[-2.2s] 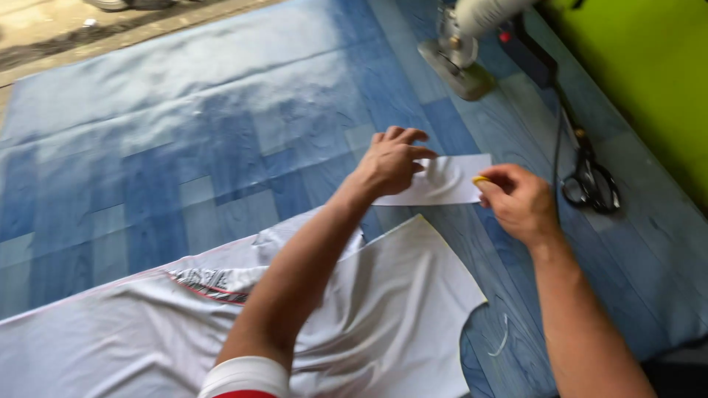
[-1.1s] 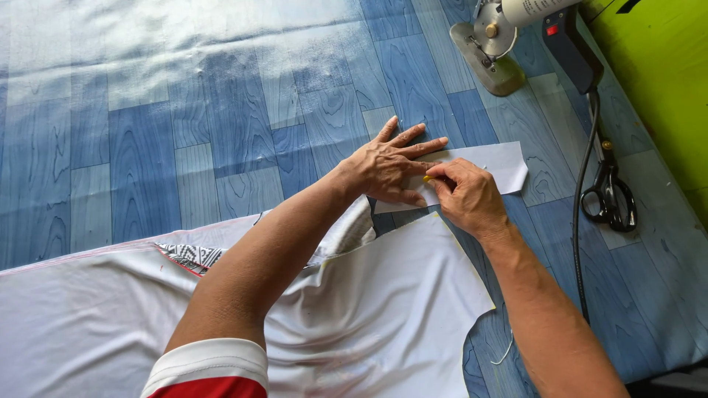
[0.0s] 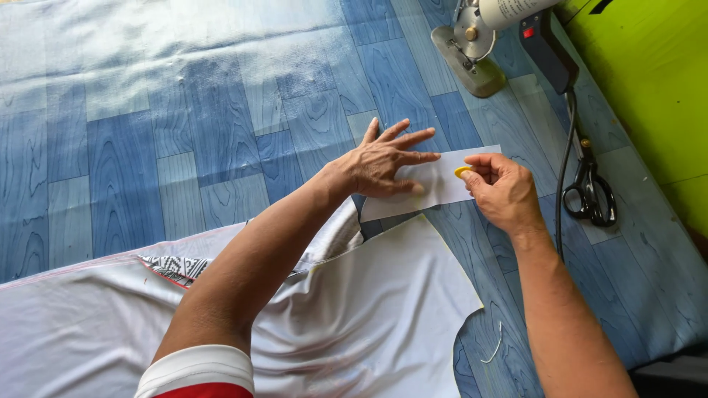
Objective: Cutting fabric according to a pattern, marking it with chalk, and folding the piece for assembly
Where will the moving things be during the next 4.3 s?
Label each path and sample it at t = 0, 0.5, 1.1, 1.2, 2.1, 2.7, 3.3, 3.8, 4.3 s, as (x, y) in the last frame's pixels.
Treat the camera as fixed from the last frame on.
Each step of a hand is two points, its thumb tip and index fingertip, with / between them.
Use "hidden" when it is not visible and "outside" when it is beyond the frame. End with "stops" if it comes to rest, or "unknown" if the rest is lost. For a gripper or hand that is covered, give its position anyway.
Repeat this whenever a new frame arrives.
yellow tailor's chalk: (462, 171) (432, 171) (440, 175) (440, 168) (500, 338) (495, 318) (487, 313) (508, 310) (471, 320)
small white fabric collar piece: (439, 180) (439, 180) (439, 180) (439, 180) (448, 164) (432, 147) stops
left hand: (422, 192)/(439, 156) (420, 201)/(442, 160) (420, 204)/(442, 159) (420, 204)/(442, 159) (400, 162)/(403, 159) (50, 330)/(27, 310) (62, 323)/(39, 304) (60, 323)/(39, 303) (68, 333)/(53, 303)
right hand: (466, 172)/(467, 161) (434, 171)/(435, 165) (442, 167)/(438, 172) (441, 163)/(441, 163) (507, 343)/(500, 330) (502, 317)/(502, 307) (493, 310)/(491, 302) (495, 308)/(496, 296) (465, 321)/(466, 305)

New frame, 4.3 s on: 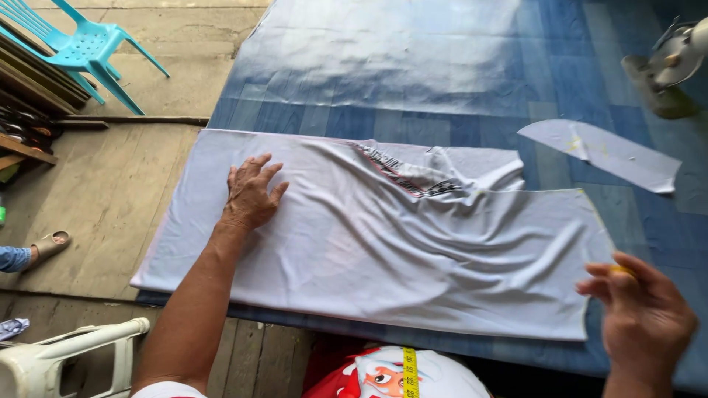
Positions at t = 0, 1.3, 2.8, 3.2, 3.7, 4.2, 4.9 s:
yellow tailor's chalk: (619, 270) (300, 210) (223, 183) (232, 185) (240, 182) (229, 182) (234, 196)
left hand: (284, 184)/(280, 165) (268, 189)/(271, 166) (242, 156)/(246, 134) (245, 159)/(247, 135) (240, 156)/(244, 133) (240, 157)/(243, 133) (245, 169)/(243, 134)
right hand: (613, 268)/(617, 257) (300, 212)/(302, 205) (223, 187)/(221, 179) (234, 188)/(233, 181) (241, 186)/(241, 180) (234, 183)/(229, 177) (236, 198)/(234, 196)

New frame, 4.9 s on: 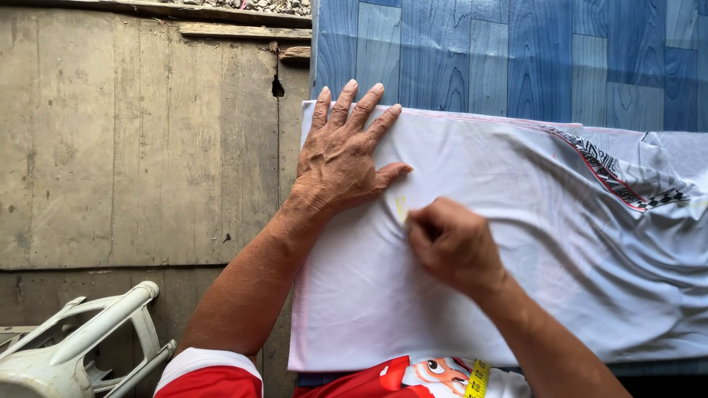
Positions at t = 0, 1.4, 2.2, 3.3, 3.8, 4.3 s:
yellow tailor's chalk: (408, 219) (437, 185) (436, 172) hidden hidden (435, 189)
left hand: (407, 170)/(395, 109) (414, 244)/(421, 167) (433, 220)/(443, 148) (429, 220)/(451, 145) (429, 217)/(450, 145) (436, 212)/(449, 146)
right hand: (411, 221)/(411, 219) (443, 184)/(437, 186) (442, 176)/(436, 168) (439, 173)/(429, 172) (444, 164)/(437, 168) (442, 189)/(436, 192)

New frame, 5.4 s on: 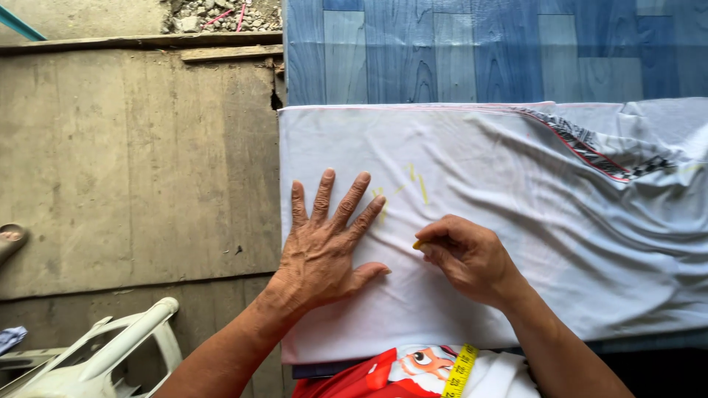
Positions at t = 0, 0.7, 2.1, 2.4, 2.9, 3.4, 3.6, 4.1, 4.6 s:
yellow tailor's chalk: (418, 244) (420, 235) (426, 230) (406, 232) (386, 230) (397, 221) hidden hidden hidden
left hand: (387, 272)/(382, 198) (380, 267)/(381, 197) (390, 264)/(376, 195) (389, 266)/(371, 192) (388, 266)/(366, 191) (388, 267)/(367, 191) (390, 266)/(366, 190) (387, 268)/(384, 199) (387, 267)/(382, 199)
right hand: (421, 251)/(418, 241) (421, 237)/(420, 228) (429, 234)/(429, 225) (407, 234)/(406, 225) (390, 233)/(387, 230) (398, 223)/(397, 223) (394, 241)/(398, 238) (404, 230)/(398, 229) (411, 241)/(411, 240)

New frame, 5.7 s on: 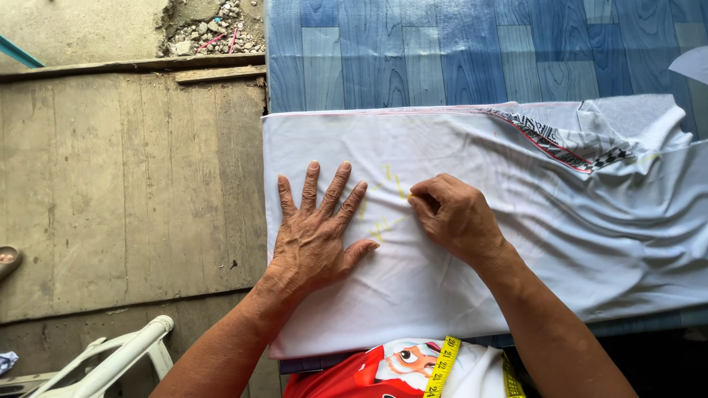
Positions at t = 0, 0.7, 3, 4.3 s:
yellow tailor's chalk: (409, 197) (516, 241) hidden hidden
small white fabric collar piece: (691, 64) (691, 64) outside (484, 259)
left hand: (376, 247)/(363, 185) (365, 238)/(354, 182) (292, 261)/(276, 250) (277, 224)/(258, 212)
right hand: (412, 198)/(412, 195) (520, 243)/(518, 236) outside (543, 237)/(546, 206)

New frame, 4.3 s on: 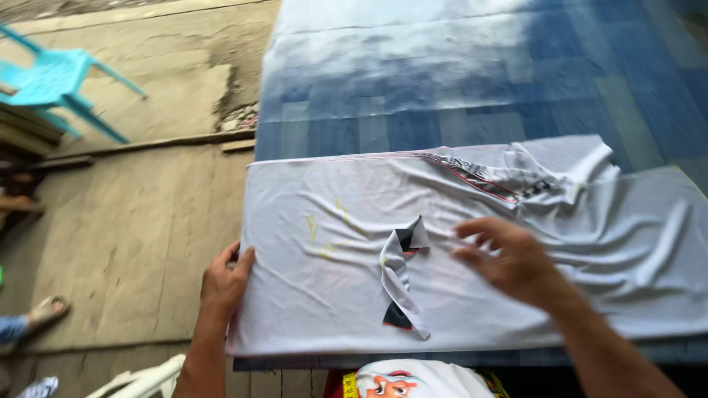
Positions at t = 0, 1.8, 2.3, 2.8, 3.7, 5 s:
small white fabric collar piece: (403, 276) hidden hidden hidden (343, 184) (345, 203)
large folded white shirt fabric: (470, 252) (511, 56) (592, 220) (564, 97) (437, 233) (447, 201)
left hand: (248, 250)/(239, 242) (260, 41)/(275, 21) outside (254, 24)/outside (232, 183)/(226, 157) (281, 104)/(272, 98)

